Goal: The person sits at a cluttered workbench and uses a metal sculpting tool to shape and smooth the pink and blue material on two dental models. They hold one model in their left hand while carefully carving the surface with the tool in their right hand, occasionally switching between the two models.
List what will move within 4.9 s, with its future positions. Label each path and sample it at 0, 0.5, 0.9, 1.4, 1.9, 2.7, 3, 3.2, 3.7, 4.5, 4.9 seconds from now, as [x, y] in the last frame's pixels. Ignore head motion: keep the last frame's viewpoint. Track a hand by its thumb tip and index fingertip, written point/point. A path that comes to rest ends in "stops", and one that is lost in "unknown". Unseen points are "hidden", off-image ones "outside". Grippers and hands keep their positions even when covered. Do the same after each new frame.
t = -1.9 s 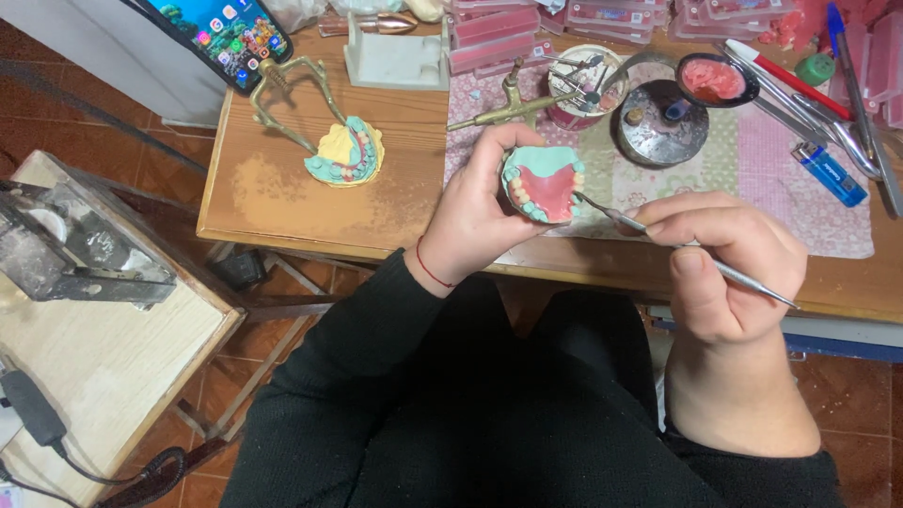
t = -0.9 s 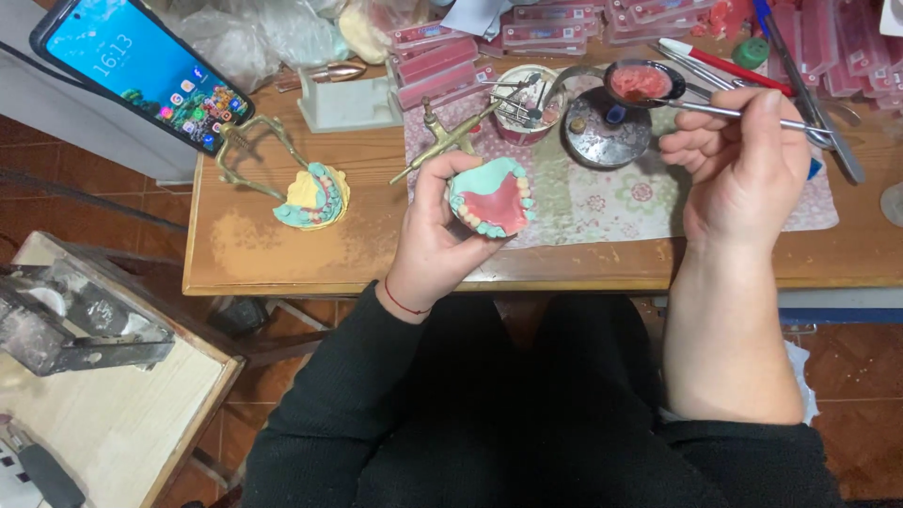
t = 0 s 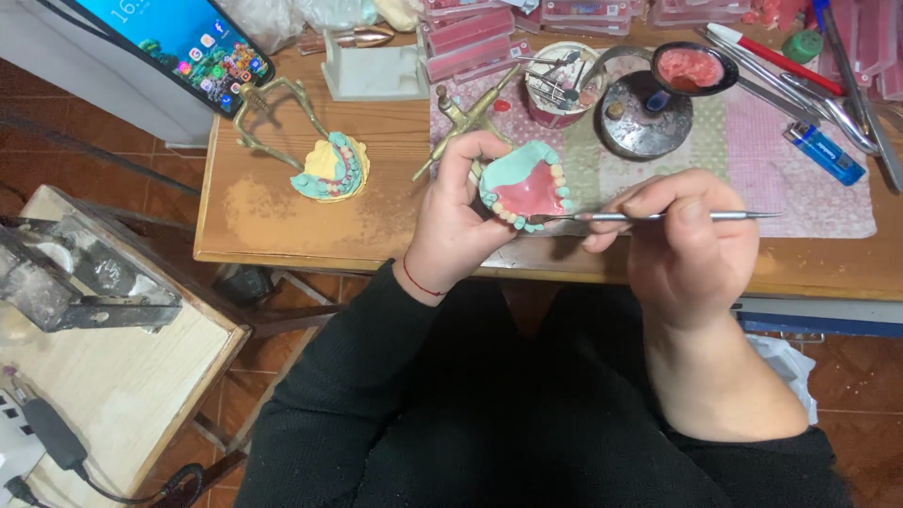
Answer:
metal sculpting tool: [652, 216] [659, 247] [789, 185] [791, 113] [663, 211] [662, 263] [640, 286] [645, 291] [750, 251] [764, 154] [650, 208]
right hand: [691, 212]/[643, 218] [679, 245]/[642, 243] [818, 169]/[761, 160] [837, 101]/[775, 116] [704, 197]/[654, 209] [668, 258]/[642, 240] [631, 276]/[622, 263] [636, 280]/[626, 267] [765, 224]/[726, 209] [821, 140]/[752, 159] [682, 200]/[639, 208]

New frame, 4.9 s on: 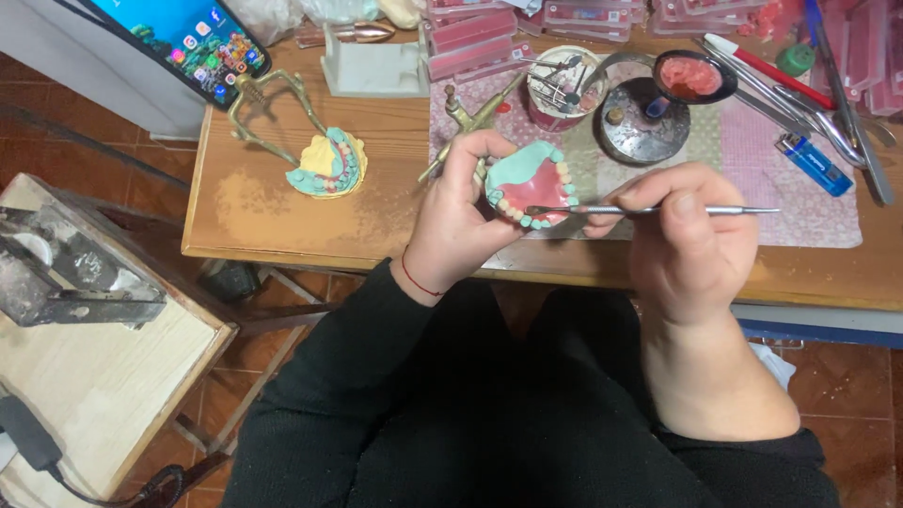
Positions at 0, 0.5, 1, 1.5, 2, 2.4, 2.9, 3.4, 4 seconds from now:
teal upper dental model with pink wax palate on brass articulator arm: [531, 185] [528, 185] [531, 184] [532, 184] [532, 184] [531, 181] [532, 178] [529, 177] [513, 178]
metal sculpting tool: [652, 210] [666, 216] [655, 221] [656, 220] [671, 222] [676, 241] [625, 297] [651, 289] [724, 137]
right hand: [685, 203]/[640, 210] [685, 211]/[654, 217] [684, 215]/[642, 218] [688, 219]/[638, 218] [707, 221]/[652, 219] [705, 242]/[654, 236] [614, 284]/[607, 268] [646, 285]/[631, 266] [799, 64]/[766, 105]

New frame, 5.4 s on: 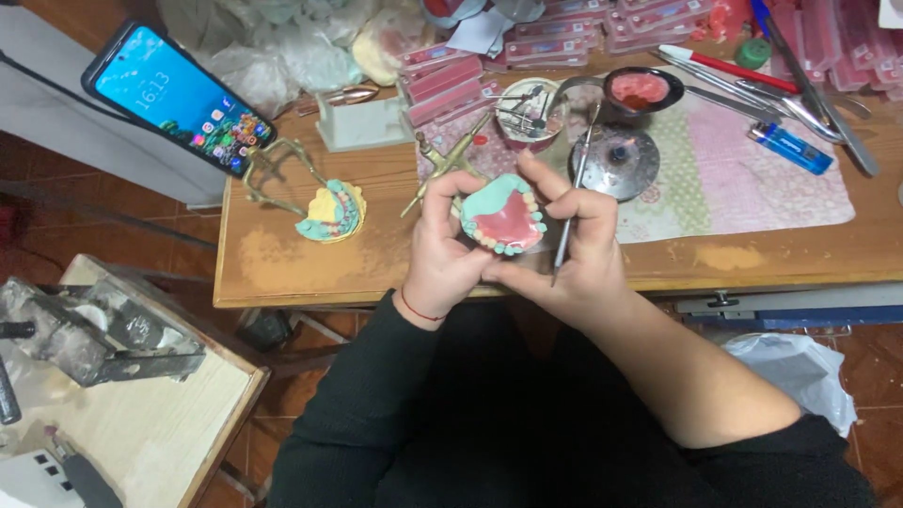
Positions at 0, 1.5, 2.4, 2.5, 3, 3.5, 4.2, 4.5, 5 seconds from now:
teal upper dental model with pink wax palate on brass articulator arm: [502, 216] [558, 255] [524, 194] [524, 190] [530, 190] [539, 197] [546, 198] [544, 194] [543, 191]
metal sculpting tool: [576, 190] [640, 214] [710, 170] [717, 168] [734, 124] [693, 176] [657, 212] [630, 263] [611, 291]
left hand: [506, 240]/[477, 184] [513, 265]/[531, 201] [498, 243]/[468, 205] [498, 241]/[467, 206] [505, 239]/[479, 204] [510, 246]/[483, 208] [516, 254]/[494, 210] [514, 249]/[492, 208] [516, 246]/[491, 207]
right hand: [492, 276]/[556, 212] [541, 294]/[623, 237] [727, 166]/[702, 146] [736, 156]/[707, 148] [746, 110]/[722, 111] [727, 164]/[694, 177] [662, 209]/[644, 209] [621, 244]/[613, 237] [593, 270]/[590, 267]

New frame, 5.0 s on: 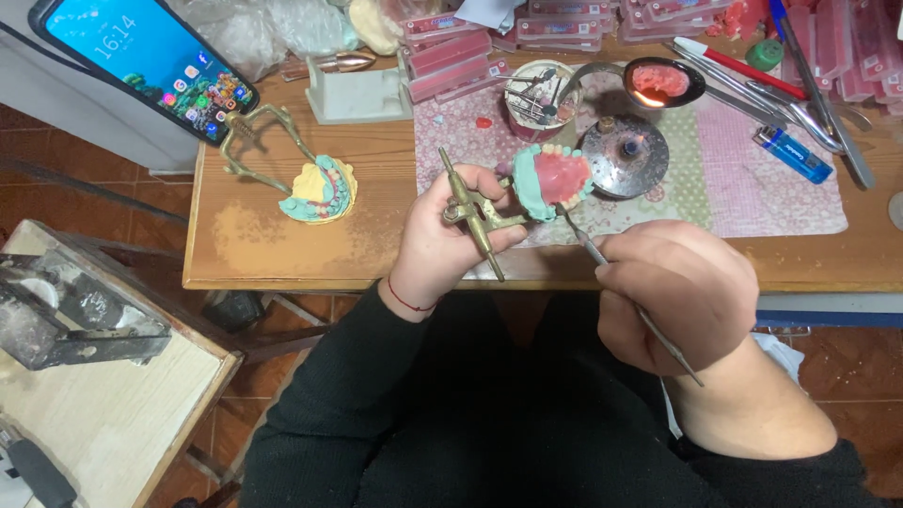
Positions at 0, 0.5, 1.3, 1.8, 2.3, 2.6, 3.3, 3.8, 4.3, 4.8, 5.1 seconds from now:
metal sculpting tool: [631, 296] [752, 223] [744, 155] [666, 241] [660, 253] [638, 258] [771, 189] [753, 127] [681, 215] [645, 244] [668, 242]
left hand: [519, 238]/[495, 195] [514, 238]/[491, 194] [523, 241]/[492, 202] [528, 234]/[494, 197] [529, 237]/[496, 199] [530, 237]/[497, 200] [529, 231]/[501, 190] [539, 246]/[498, 196] stops
right hand: [611, 272]/[609, 269] [733, 206]/[720, 199] [774, 146]/[736, 161] [677, 245]/[661, 230] [647, 261]/[649, 237] [627, 245]/[626, 231] [754, 181]/[743, 165] [777, 118]/[751, 121] [700, 208]/[671, 208] [631, 237]/[627, 224] [660, 234]/[651, 218]

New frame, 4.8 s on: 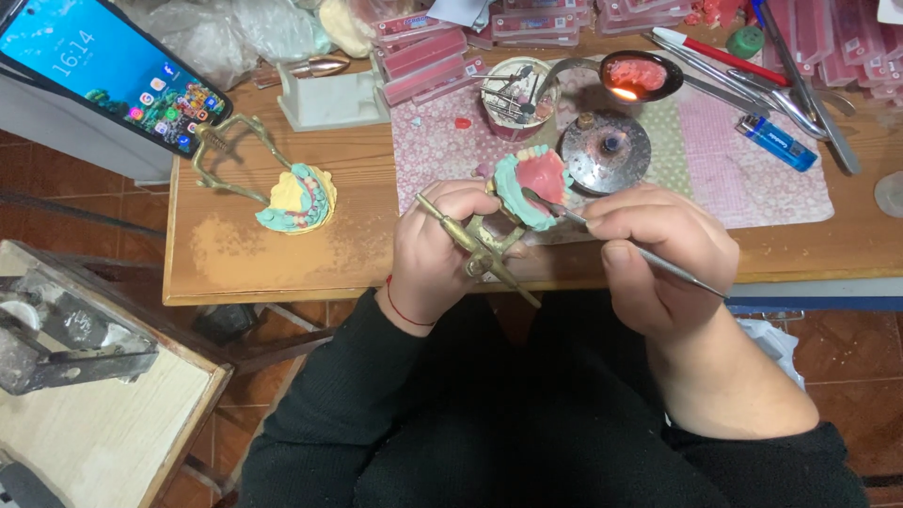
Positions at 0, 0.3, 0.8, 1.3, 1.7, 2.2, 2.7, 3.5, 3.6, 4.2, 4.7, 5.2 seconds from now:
teal upper dental model with pink wax palate on brass articulator arm: [532, 186] [531, 187] [532, 189] [532, 193] [538, 202] [548, 218] [553, 223] [555, 227] [556, 227] [557, 227] [550, 218] [549, 217]
metal sculpting tool: [626, 243] [648, 240] [637, 229] [769, 127] [739, 108] [692, 169] [671, 203] [707, 223] [712, 222] [768, 187] [738, 110] [671, 193]
left hand: [528, 248]/[486, 201] [524, 247]/[485, 203] [523, 252]/[484, 203] [520, 250]/[482, 201] [520, 261]/[485, 204] [505, 266]/[494, 208] [507, 271]/[501, 214] [505, 275]/[504, 214] [505, 275]/[504, 215] [510, 273]/[505, 214] [510, 268]/[496, 210] [511, 265]/[496, 207]
right hand: [612, 237]/[608, 223] [640, 233]/[631, 216] [628, 227]/[620, 215] [764, 122]/[740, 123] [761, 97]/[728, 108] [731, 156]/[690, 168] [683, 200]/[661, 196] [700, 223]/[690, 204] [704, 220]/[696, 203] [760, 177]/[742, 176] [765, 100]/[736, 115] [693, 180]/[666, 183]

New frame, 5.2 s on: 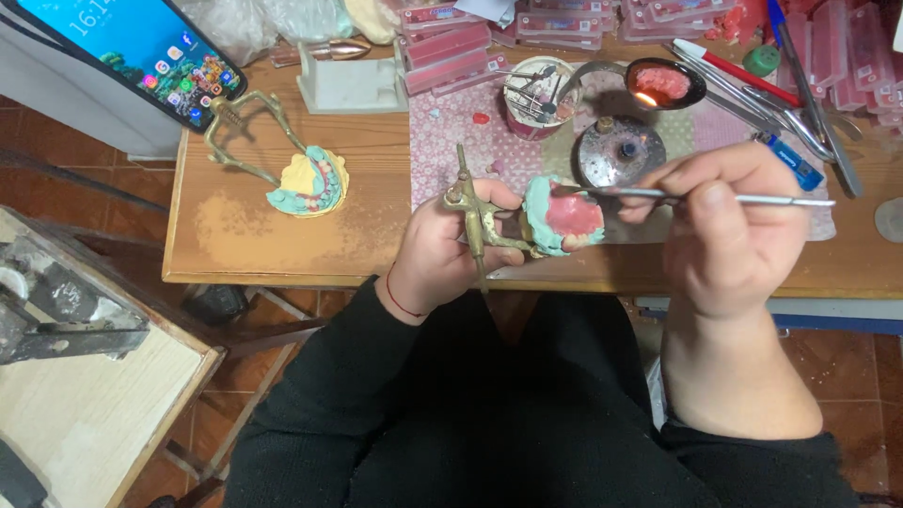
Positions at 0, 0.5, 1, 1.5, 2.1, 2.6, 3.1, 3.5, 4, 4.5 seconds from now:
metal sculpting tool: [691, 198] [671, 240] [667, 253] [677, 271] [669, 267] [675, 271] [669, 271] [672, 272] [669, 293] [667, 287]
left hand: [521, 261]/[510, 202] [522, 264]/[511, 205] [530, 266]/[513, 206] [537, 265]/[517, 205] [534, 266]/[517, 205] [526, 260]/[519, 199] [519, 258]/[520, 189] [519, 256]/[517, 190] [524, 252]/[516, 185] [516, 248]/[510, 185]
right hand: [716, 185]/[687, 187] [667, 231]/[657, 219] [657, 240]/[652, 231] [659, 250]/[656, 248] [648, 252]/[648, 242] [662, 252]/[651, 237] [666, 277]/[643, 247] [677, 280]/[652, 249] [672, 306]/[641, 268] [664, 305]/[640, 270]

